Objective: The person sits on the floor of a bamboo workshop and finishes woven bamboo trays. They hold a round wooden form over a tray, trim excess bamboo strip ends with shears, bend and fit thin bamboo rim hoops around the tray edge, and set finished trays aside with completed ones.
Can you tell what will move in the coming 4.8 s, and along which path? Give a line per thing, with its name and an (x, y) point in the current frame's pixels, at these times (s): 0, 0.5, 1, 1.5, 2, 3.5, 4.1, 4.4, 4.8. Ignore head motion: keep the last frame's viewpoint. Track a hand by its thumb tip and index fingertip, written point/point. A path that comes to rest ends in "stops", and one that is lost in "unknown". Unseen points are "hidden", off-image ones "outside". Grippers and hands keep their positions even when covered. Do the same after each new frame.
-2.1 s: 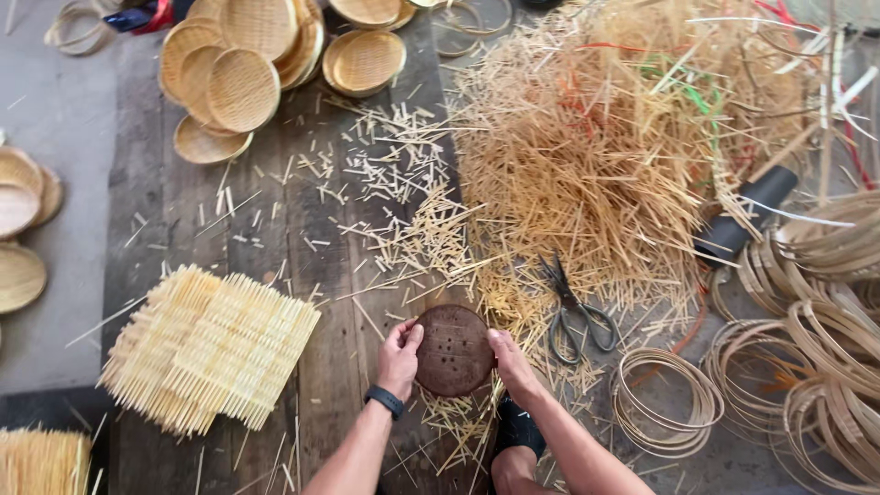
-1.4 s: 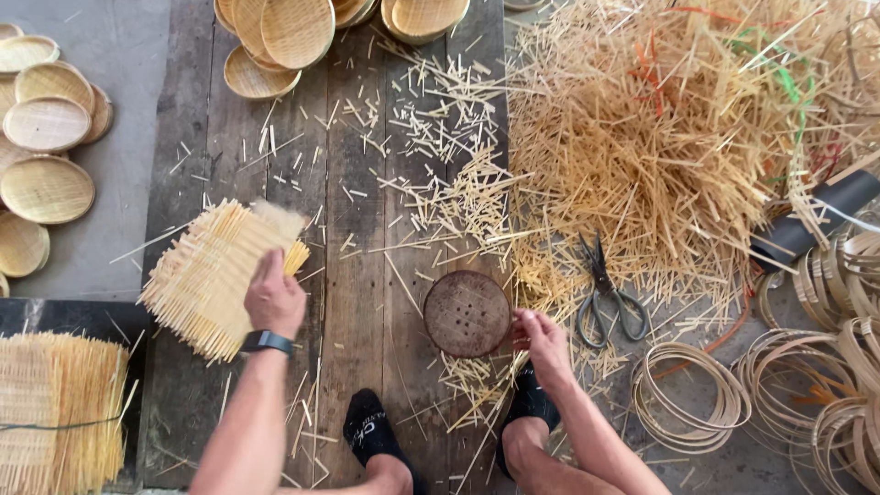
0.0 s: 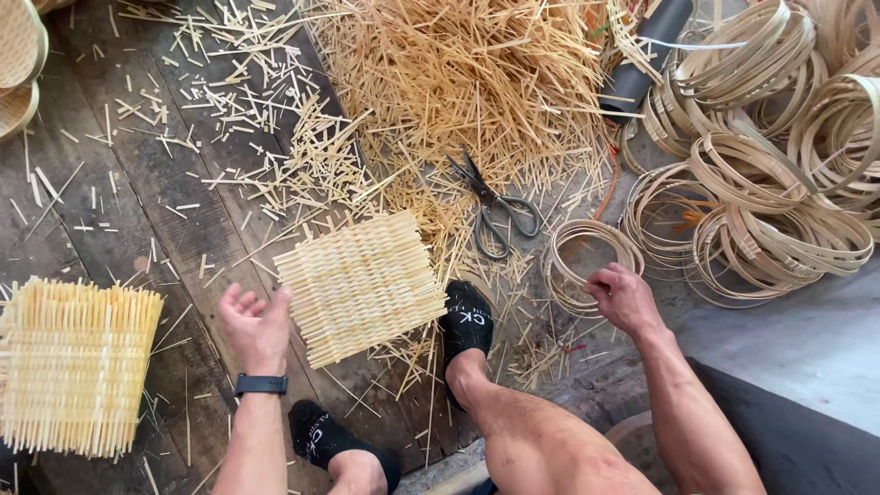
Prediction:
woven bamboo mat: (360, 287) (360, 287) (360, 287) (360, 287) (360, 287) (369, 262) (370, 244) (368, 249) (377, 249)
thin bamboo rim hoop: (594, 264) (408, 300) (418, 374) (403, 324) (399, 279) (365, 268) (367, 255) (365, 261) (368, 263)
left hand: (289, 292)/(240, 285) (353, 250)/(370, 254) (338, 282)/(363, 315) (325, 260)/(354, 277) (320, 234)/(330, 262) (318, 273)/(311, 272) (313, 259)/(310, 261) (316, 263)/(316, 262) (341, 225)/(343, 220)
right hand: (584, 286)/(589, 282) (465, 361)/(463, 344) (390, 330)/(371, 318) (382, 276)/(384, 241) (412, 197)/(418, 238) (404, 244)/(404, 231) (404, 234)/(406, 221) (391, 244)/(394, 214) (353, 324)/(334, 265)

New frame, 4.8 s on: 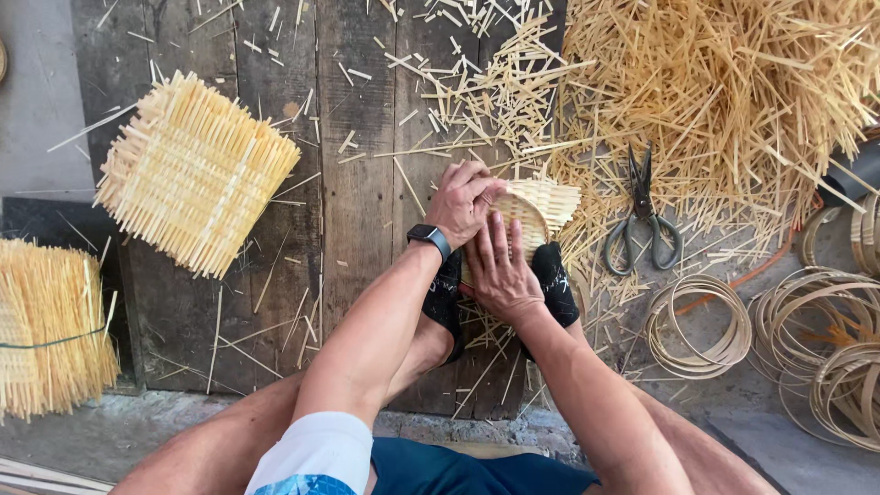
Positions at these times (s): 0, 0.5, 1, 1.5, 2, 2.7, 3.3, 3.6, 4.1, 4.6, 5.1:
round dark wooden form: hidden hidden hidden hidden (491, 244) (494, 238) (512, 248) (508, 248) (502, 253) stops
woven bamboo mat: (512, 227) (497, 245) (495, 244) (532, 223) (494, 228) (491, 232) (509, 242) (505, 244) (498, 248) stops
thin bamboo rim hoop: (503, 241) (498, 244) (496, 248) (525, 232) (491, 244) (494, 238) (512, 248) (508, 248) (502, 253) stops
large dark metal shears: (642, 214) (642, 214) (642, 214) (642, 214) (636, 223) (603, 267) (568, 259) (579, 250) (565, 240) (577, 247) (561, 235)
left hand: (498, 191)/(500, 185) (499, 188)/(496, 192) (499, 183)/(485, 195) (523, 251)/(521, 227) (503, 277)/(468, 217) (495, 272)/(491, 210) (522, 273)/(499, 213) (515, 276)/(507, 213) (494, 279)/(520, 220) (508, 282)/(508, 223) (519, 276)/(491, 221)
right hand: (457, 287)/(472, 227) (512, 195)/(510, 191) (542, 177)/(521, 192) (717, 294)/(721, 290) (619, 261)/(650, 240) (571, 286)/(571, 290) (575, 285)/(607, 271) (584, 269)/(617, 260) (592, 256)/(604, 244) (587, 258)/(602, 244) (567, 262)/(599, 235)

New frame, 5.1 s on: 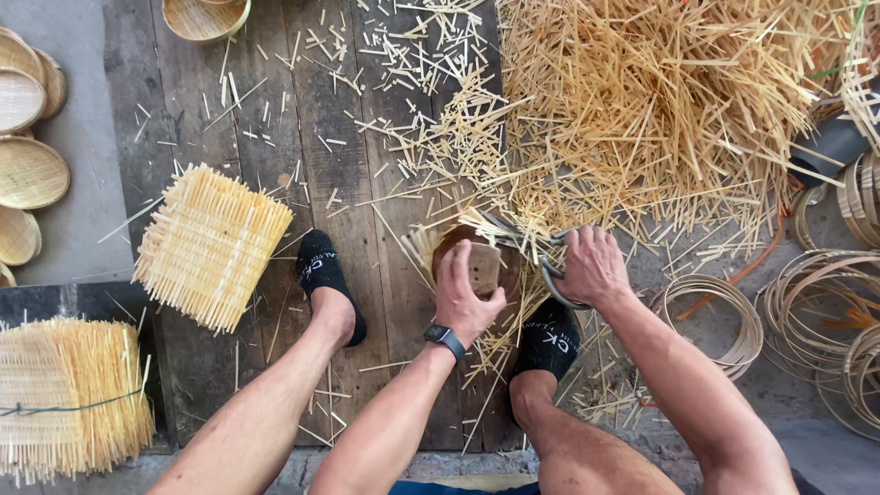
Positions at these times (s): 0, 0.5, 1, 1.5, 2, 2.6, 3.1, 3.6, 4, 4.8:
round dark wooden form: (477, 265) (471, 268) (472, 264) (472, 262) (478, 264) (474, 273) (494, 274) (493, 268) (489, 260) (498, 290)
woven bamboo mat: (476, 263) (471, 265) hidden hidden hidden hidden hidden hidden hidden (496, 268)
thin bamboo rim hoop: (477, 265) (471, 268) (471, 263) (472, 261) (478, 264) (474, 269) (492, 271) (492, 269) (490, 261) (496, 267)
large dark metal shears: (539, 245) (546, 253) (550, 251) (556, 246) (539, 245) (621, 240) stops
left hand: (499, 287)/(461, 237) (478, 302)/(485, 246) (496, 290)/(472, 238) (491, 291)/(485, 241) (484, 299)/(484, 241) (467, 231)/(462, 229) (493, 225)/(487, 219) (458, 261)/(448, 257) (455, 276)/(461, 274) (491, 283)/(487, 252)
right hand: (552, 270)/(579, 241) (569, 269)/(579, 248) (580, 263)/(588, 249) (564, 261)/(589, 244) (576, 258)/(574, 226) (584, 273)/(609, 235) (523, 255)/(531, 249) (527, 274)/(529, 273) (520, 282)/(515, 284) (512, 268)/(503, 248)

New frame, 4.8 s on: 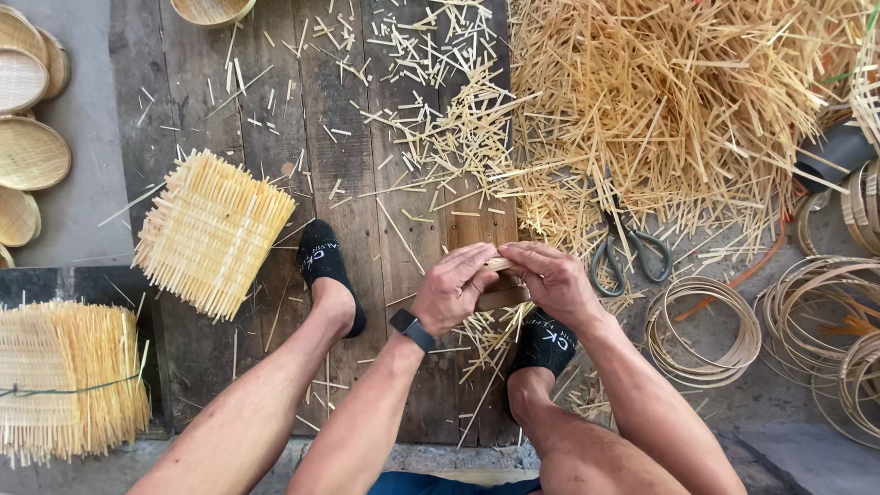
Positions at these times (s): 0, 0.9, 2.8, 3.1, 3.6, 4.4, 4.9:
round dark wooden form: (500, 286) (511, 272) (457, 260) hidden hidden hidden hidden
woven bamboo mat: (498, 264) (473, 241) hidden hidden hidden hidden hidden
thin bamboo rim hoop: (498, 263) (473, 241) hidden hidden hidden hidden hidden
woven bamboo mat: (214, 234) (214, 234) (396, 203) (470, 251) (460, 268) (463, 279) (463, 279)
thin bamboo rim hoop: hidden hidden hidden hidden hidden (532, 290) (553, 379)
left hand: (492, 278)/(490, 248) (451, 216)/(457, 207) (397, 261)/(407, 228) (452, 293)/(432, 254) (413, 270)/(407, 256) (488, 232)/(501, 232) (488, 215)/(489, 297)
right hand: (514, 265)/(505, 244) (527, 279)/(527, 260) (549, 238)/(526, 241) (513, 253)/(515, 243) (560, 269)/(573, 256) (577, 357)/(580, 316) (525, 325)/(508, 314)

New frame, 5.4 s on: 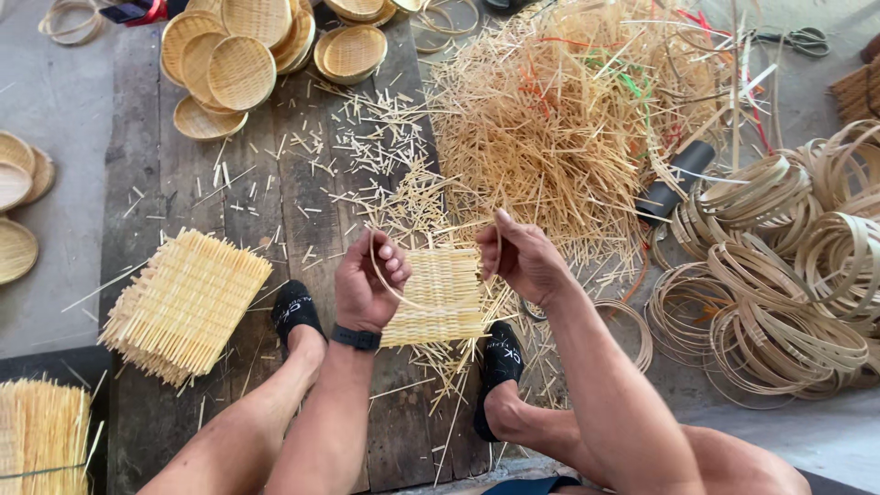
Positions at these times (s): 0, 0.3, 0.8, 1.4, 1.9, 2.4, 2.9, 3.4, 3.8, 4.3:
thin bamboo rim hoop: (435, 268) (441, 286) (431, 280) (423, 298) (420, 298) (425, 299) (427, 301) (426, 298) (425, 304) (431, 285)
left hand: (364, 230)/(379, 245) (395, 239)/(384, 265) (378, 249)/(379, 273) (382, 295)/(380, 292) (384, 298)/(378, 290) (386, 289)/(381, 288) (404, 267)/(404, 258) (414, 258)/(414, 261) (414, 256)/(411, 267) (423, 319)/(426, 307)
right hand: (498, 211)/(483, 239) (483, 235)/(492, 263) (480, 248)/(478, 264) (457, 286)/(460, 279) (456, 283)/(460, 278) (459, 282)/(464, 278) (415, 344)/(408, 289) (416, 305)/(412, 272) (426, 255)/(427, 263) (556, 293)/(558, 289)

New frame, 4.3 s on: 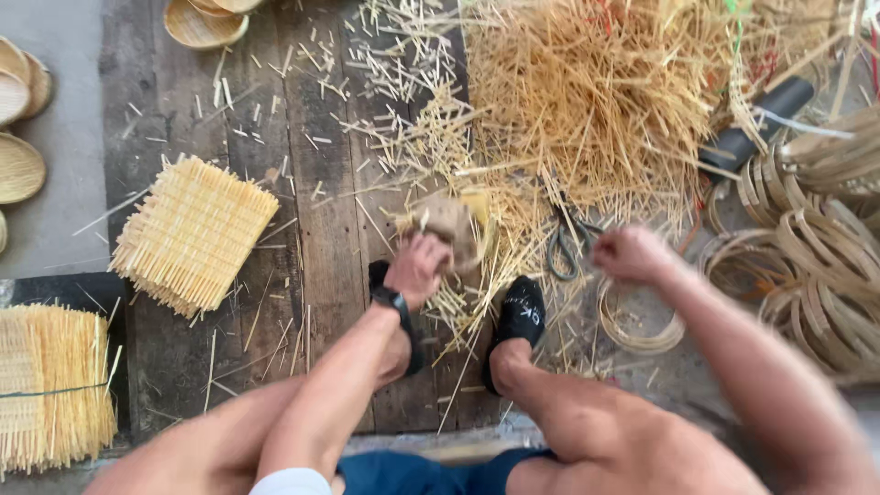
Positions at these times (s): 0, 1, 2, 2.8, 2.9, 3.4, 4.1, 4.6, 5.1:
large dark metal shears: (569, 234) (545, 251) (514, 242) (509, 238) (521, 241) (511, 236) (519, 242) (514, 239) (502, 237)
left hand: (438, 269)/(442, 256) (464, 267)/(437, 214) (455, 271)/(449, 213) (465, 274)/(459, 224) (458, 278)/(460, 228) (470, 267)/(443, 216) (450, 268)/(447, 216) (471, 264)/(444, 216) (465, 268)/(466, 222)
right hand: (589, 253)/(592, 248) (512, 268)/(514, 277) (531, 253)/(551, 242) (531, 249)/(545, 236) (536, 246)/(548, 237) (526, 251)/(545, 227) (534, 246)/(546, 238) (528, 251)/(546, 234) (526, 250)/(542, 230)

